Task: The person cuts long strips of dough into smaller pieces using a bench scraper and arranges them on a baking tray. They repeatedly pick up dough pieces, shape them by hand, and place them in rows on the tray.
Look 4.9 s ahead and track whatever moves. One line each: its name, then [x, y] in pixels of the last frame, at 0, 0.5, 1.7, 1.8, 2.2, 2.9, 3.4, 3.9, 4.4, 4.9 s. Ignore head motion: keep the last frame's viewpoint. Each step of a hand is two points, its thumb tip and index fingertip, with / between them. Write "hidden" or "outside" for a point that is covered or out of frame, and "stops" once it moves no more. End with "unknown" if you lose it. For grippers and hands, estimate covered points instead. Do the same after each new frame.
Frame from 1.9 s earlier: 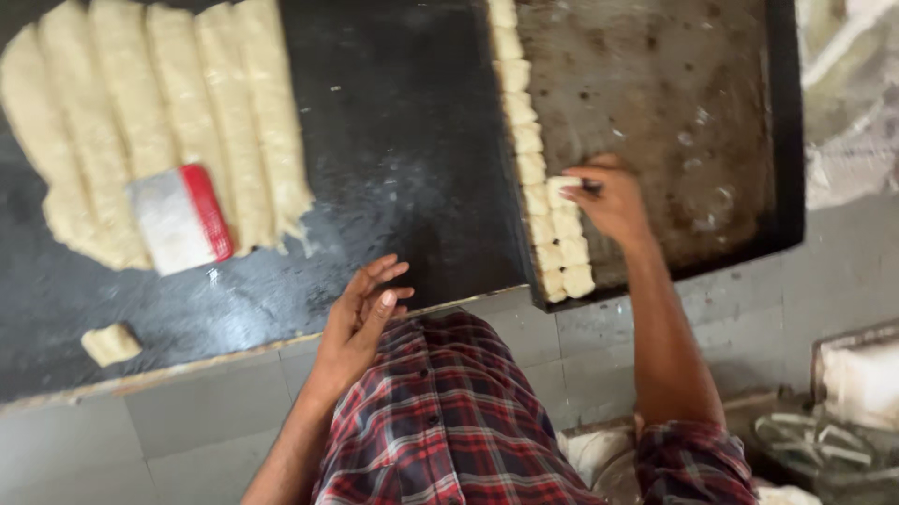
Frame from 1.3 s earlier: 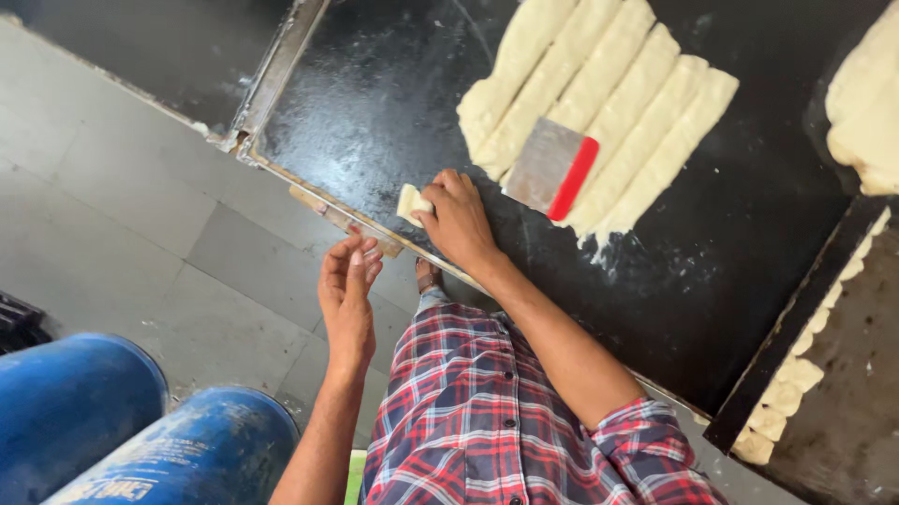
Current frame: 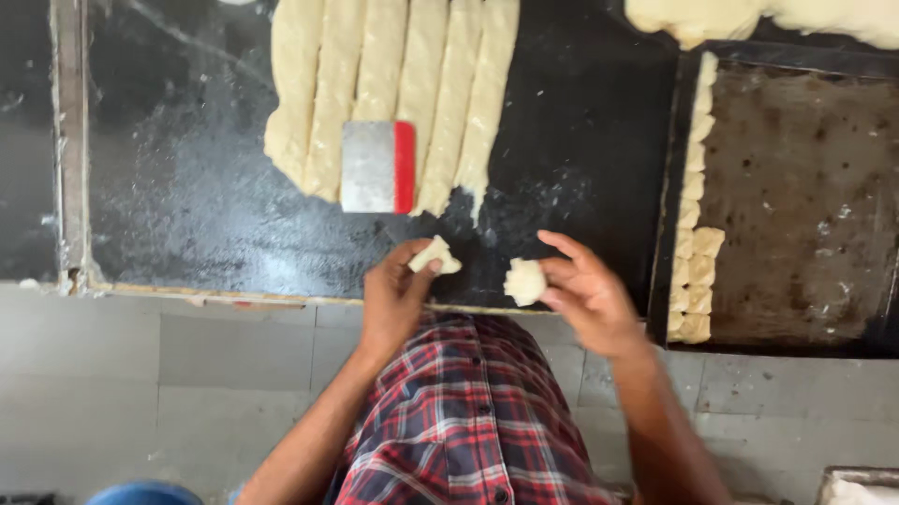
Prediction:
long dough strip: [454, 101] [454, 101] [454, 101] [454, 101] [454, 101] [454, 101] [439, 129] [398, 246] [394, 347] [378, 351]
small dough piece: [434, 257] [554, 299] [485, 299] [480, 298] [540, 291] [710, 219] stops
left hand: [436, 266]/[435, 250] [535, 301]/[531, 259] [472, 297]/[491, 278] [471, 293]/[489, 278] [529, 282]/[547, 264] [431, 236]/[395, 207] [344, 241]/[331, 206] [367, 218]/[419, 202] [309, 368]/[383, 345] [286, 364]/[366, 347]
right hand: [540, 295]/[535, 249] [558, 285]/[546, 265] [472, 337]/[485, 300] [467, 319]/[471, 310] [549, 302]/[544, 246] [700, 196]/[724, 174] [452, 63]/[459, 27] [362, 347]/[365, 297] [444, 194]/[448, 176] [483, 268]/[485, 217]

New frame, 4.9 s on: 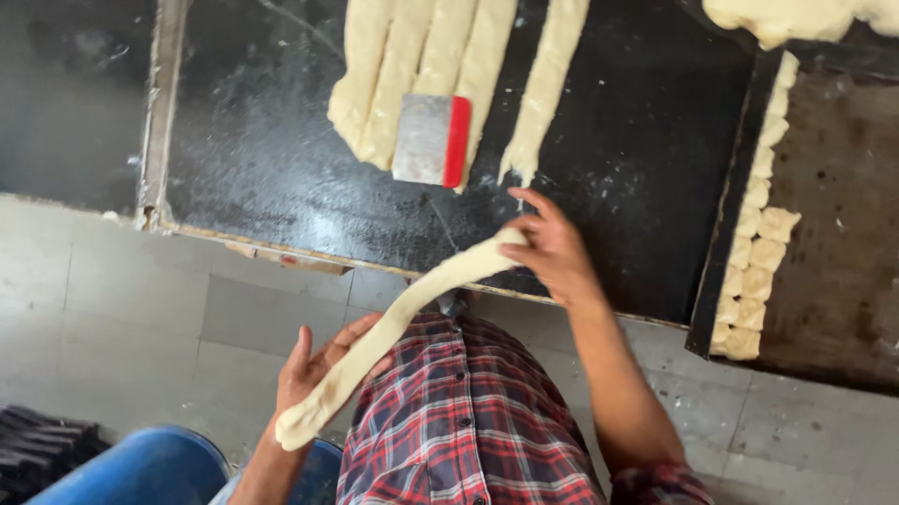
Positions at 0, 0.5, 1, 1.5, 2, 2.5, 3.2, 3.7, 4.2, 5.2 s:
metal bench scraper with red handle: [431, 140] [431, 140] [431, 140] [431, 140] [431, 140] [418, 134] [605, 256] [541, 249] [478, 210] [481, 192]
long dough strip: [389, 323] [502, 275] [492, 273] [460, 254] [466, 246] [466, 246] [466, 246] [466, 246] [466, 246] hidden
left hand: [298, 324]/[378, 319] [426, 212]/[449, 244] [367, 256]/[373, 240] [339, 240]/[337, 224] [303, 226]/[310, 213] [318, 232]/[323, 207] [351, 227]/[335, 211] [347, 226]/[337, 207] [334, 219]/[331, 205] [339, 251]/[334, 238]
right hand: [503, 251]/[511, 199] [566, 316]/[617, 271] [455, 344]/[513, 270] [345, 323]/[402, 244] [316, 270]/[353, 214] [402, 146]/[445, 151] [605, 263]/[633, 255] [541, 261]/[567, 245] [473, 232]/[501, 211] [481, 176]/[517, 164]

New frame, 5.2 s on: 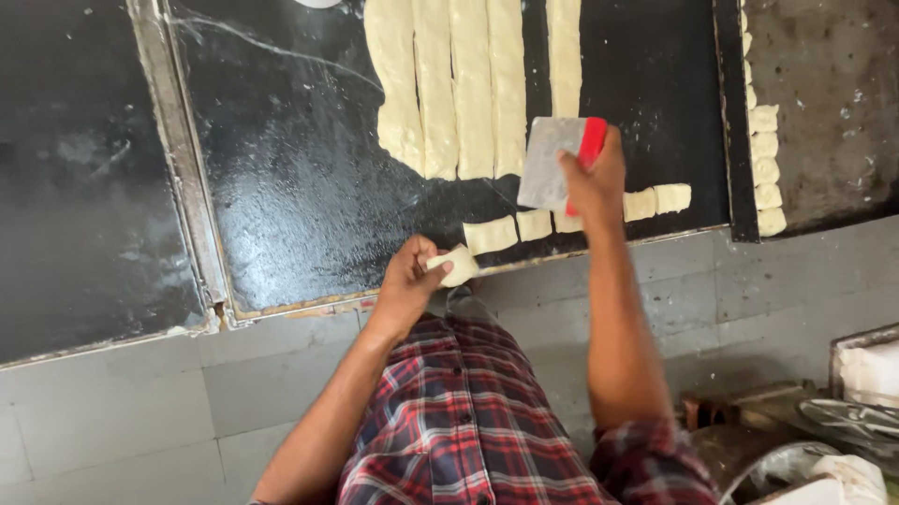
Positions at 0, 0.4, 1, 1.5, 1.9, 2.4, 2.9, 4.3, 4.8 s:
metal bench scraper with red handle: [562, 166] [644, 100] stops
small dough piece: [454, 265] [490, 260] [604, 233] [605, 232] [633, 214] [664, 197] [711, 122] [742, 89] [742, 89]
small dough piece: [567, 220] [567, 220] [567, 220] [567, 220] [567, 220] [567, 220] [567, 220] [567, 220] [546, 226]
left hand: [450, 263]/[441, 252] [486, 260]/[491, 240] [590, 239]/[600, 220] [595, 242]/[583, 225] [609, 223]/[615, 202] [676, 194]/[652, 164] [655, 193]/[637, 174] [509, 207]/[513, 202] [545, 222]/[545, 215]
right hand: [562, 151]/[587, 132] [499, 238]/[492, 234] [630, 228]/[607, 182] [611, 220]/[613, 204] [629, 234]/[664, 179] [656, 210]/[645, 181] [713, 125]/[714, 107] [578, 192]/[581, 166] [585, 145]/[579, 139]

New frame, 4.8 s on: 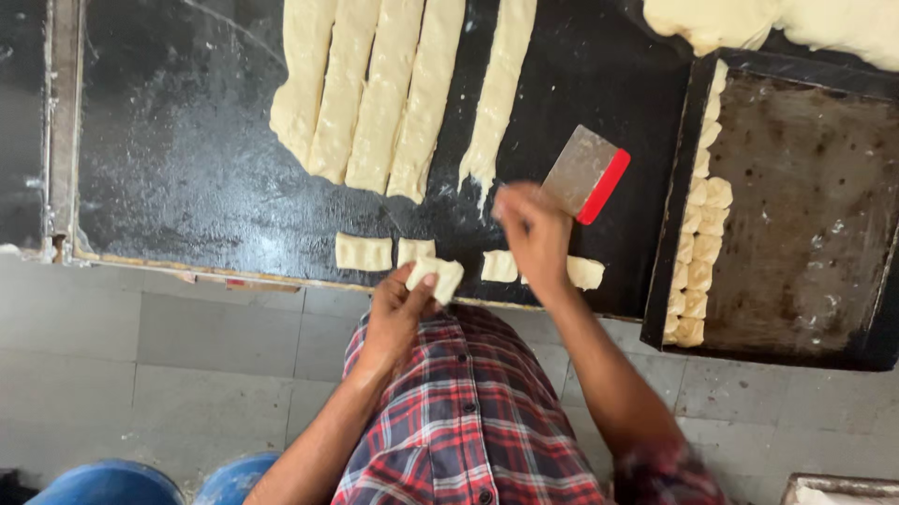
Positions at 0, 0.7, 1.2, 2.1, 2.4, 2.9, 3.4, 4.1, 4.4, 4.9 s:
small dough piece: [435, 278] [402, 243] [475, 268] [466, 265] [419, 248] [428, 213] [509, 274] [658, 280] [706, 186] [709, 162]
left hand: [433, 274]/[444, 265] [403, 242]/[407, 224] [474, 277]/[475, 241] [466, 281]/[465, 253] [418, 256]/[430, 235] [421, 234]/[424, 204] [503, 275]/[507, 243] [655, 262]/[654, 257] [657, 241]/[627, 216] [512, 234]/[517, 218]
right hand: [506, 203]/[501, 196] [486, 249]/[472, 240] [505, 266]/[491, 247] [482, 269]/[476, 248] [462, 172]/[461, 159] [455, 245]/[447, 227] [520, 265]/[513, 252] [668, 301]/[660, 241] [711, 196]/[717, 175] [665, 209]/[660, 197]

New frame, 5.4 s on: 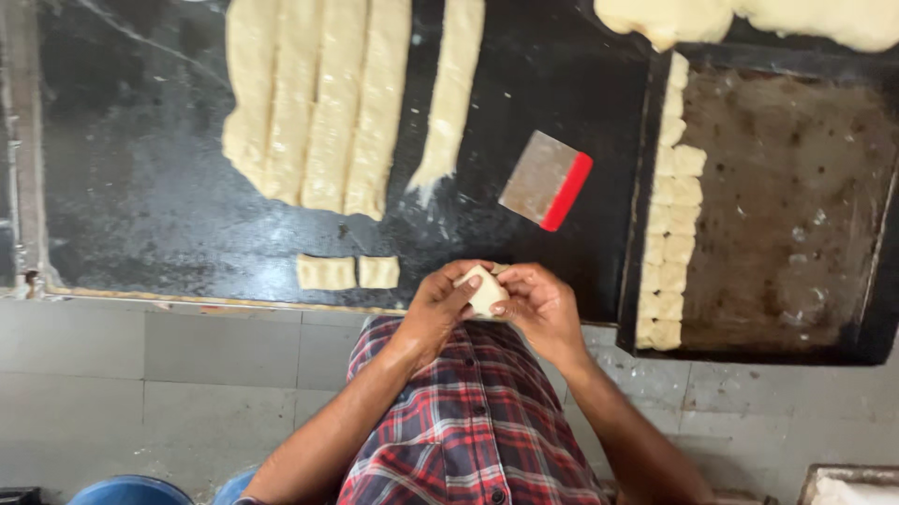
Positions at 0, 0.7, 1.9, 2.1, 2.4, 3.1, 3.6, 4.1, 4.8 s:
small dough piece: [482, 292] [365, 265] [494, 293] [499, 297] [486, 276] [495, 300] [637, 207] [687, 135] [677, 123]
small dough piece: [549, 279] [549, 279] [549, 279] [549, 279] [549, 279] [549, 279] [549, 279] [549, 279] [403, 260]
left hand: [475, 275]/[487, 265] [355, 256]/[370, 249] [475, 287]/[493, 272] [494, 313]/[513, 285] [489, 296]/[495, 257] [480, 307]/[510, 284] [553, 267]/[545, 207] [470, 262]/[464, 230] [393, 256]/[403, 247]
right hand: [497, 296]/[501, 274] [423, 174]/[422, 158] [484, 317]/[492, 293] [522, 301]/[513, 244] [502, 282]/[498, 264] [498, 298]/[497, 229] [635, 218]/[643, 191] [676, 147]/[702, 114] [464, 185]/[461, 177]

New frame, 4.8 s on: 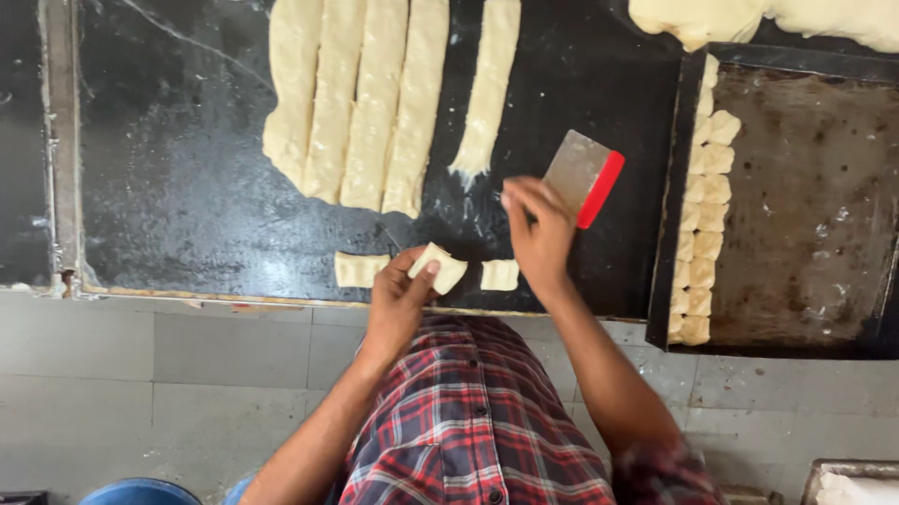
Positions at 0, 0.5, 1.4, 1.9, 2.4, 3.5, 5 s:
small dough piece: [438, 268] [395, 243] [517, 288] [522, 294] [520, 293] [706, 113] [701, 103]
small dough piece: [499, 275] [499, 275] [499, 275] [499, 275] [499, 275] [499, 275] [413, 231]
left hand: [435, 266]/[443, 256] [395, 245]/[393, 227] [508, 284]/[520, 261] [532, 309]/[541, 282] [507, 283]/[521, 269] [512, 270]/[508, 237] [412, 232]/[419, 213]
right hand: [510, 195]/[508, 187] [465, 193]/[461, 187] [515, 309]/[517, 290] [532, 296]/[525, 267] [505, 324]/[516, 306] [706, 113]/[720, 92] [489, 256]/[489, 210]

